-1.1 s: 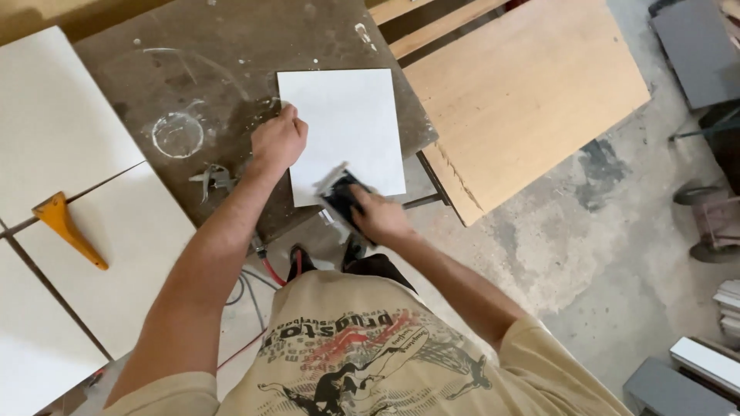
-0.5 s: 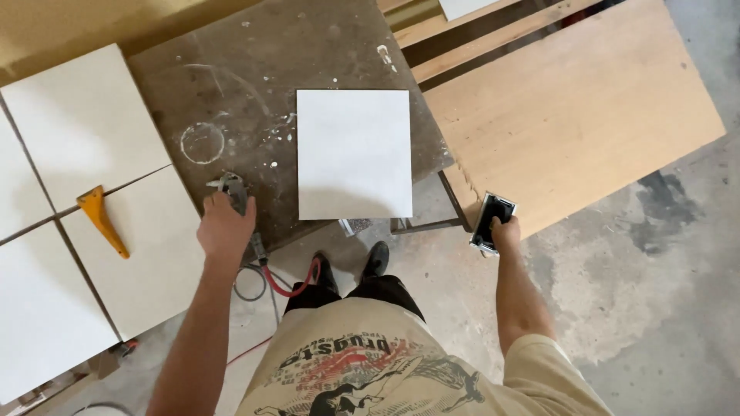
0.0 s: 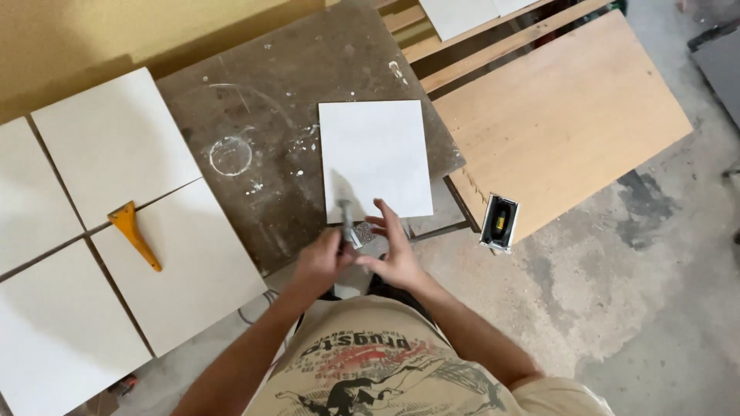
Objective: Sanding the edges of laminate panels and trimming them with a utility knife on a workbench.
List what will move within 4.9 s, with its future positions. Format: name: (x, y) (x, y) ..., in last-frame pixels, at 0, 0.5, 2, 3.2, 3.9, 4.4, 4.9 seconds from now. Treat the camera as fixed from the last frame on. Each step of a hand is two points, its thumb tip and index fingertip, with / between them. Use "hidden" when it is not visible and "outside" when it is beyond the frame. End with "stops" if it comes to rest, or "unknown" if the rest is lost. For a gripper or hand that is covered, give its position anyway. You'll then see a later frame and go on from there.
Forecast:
metal air blow gun with red hose: (348, 229) (333, 251) (397, 232) (437, 185) (412, 137) (369, 143) (358, 185)
left hand: (359, 255)/(343, 238) (299, 246)/(302, 251) (388, 230)/(399, 194) (419, 188)/(429, 167) (408, 147)/(402, 99) (359, 136)/(342, 97) (353, 183)/(343, 149)
right hand: (354, 263)/(382, 201) (326, 264)/(337, 257) (387, 238)/(397, 237) (426, 184)/(433, 188) (407, 139)/(411, 149) (362, 146)/(369, 154) (350, 191)/(360, 192)

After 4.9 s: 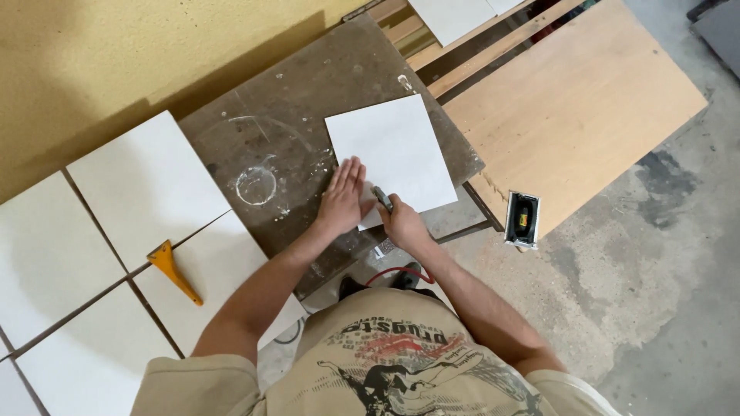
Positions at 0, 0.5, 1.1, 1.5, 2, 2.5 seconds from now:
metal air blow gun with red hose: (383, 200) (389, 232) (455, 182) (454, 179) (448, 187) (454, 184)
left hand: (378, 199)/(364, 167) (368, 222)/(356, 189) (440, 129)/(418, 95) (432, 205)/(414, 166) (423, 129)/(395, 100) (383, 206)/(357, 176)
right hand: (375, 207)/(385, 206) (381, 238)/(391, 235) (448, 181)/(455, 186) (440, 182)/(449, 186) (441, 193)/(447, 194) (440, 197)/(449, 187)

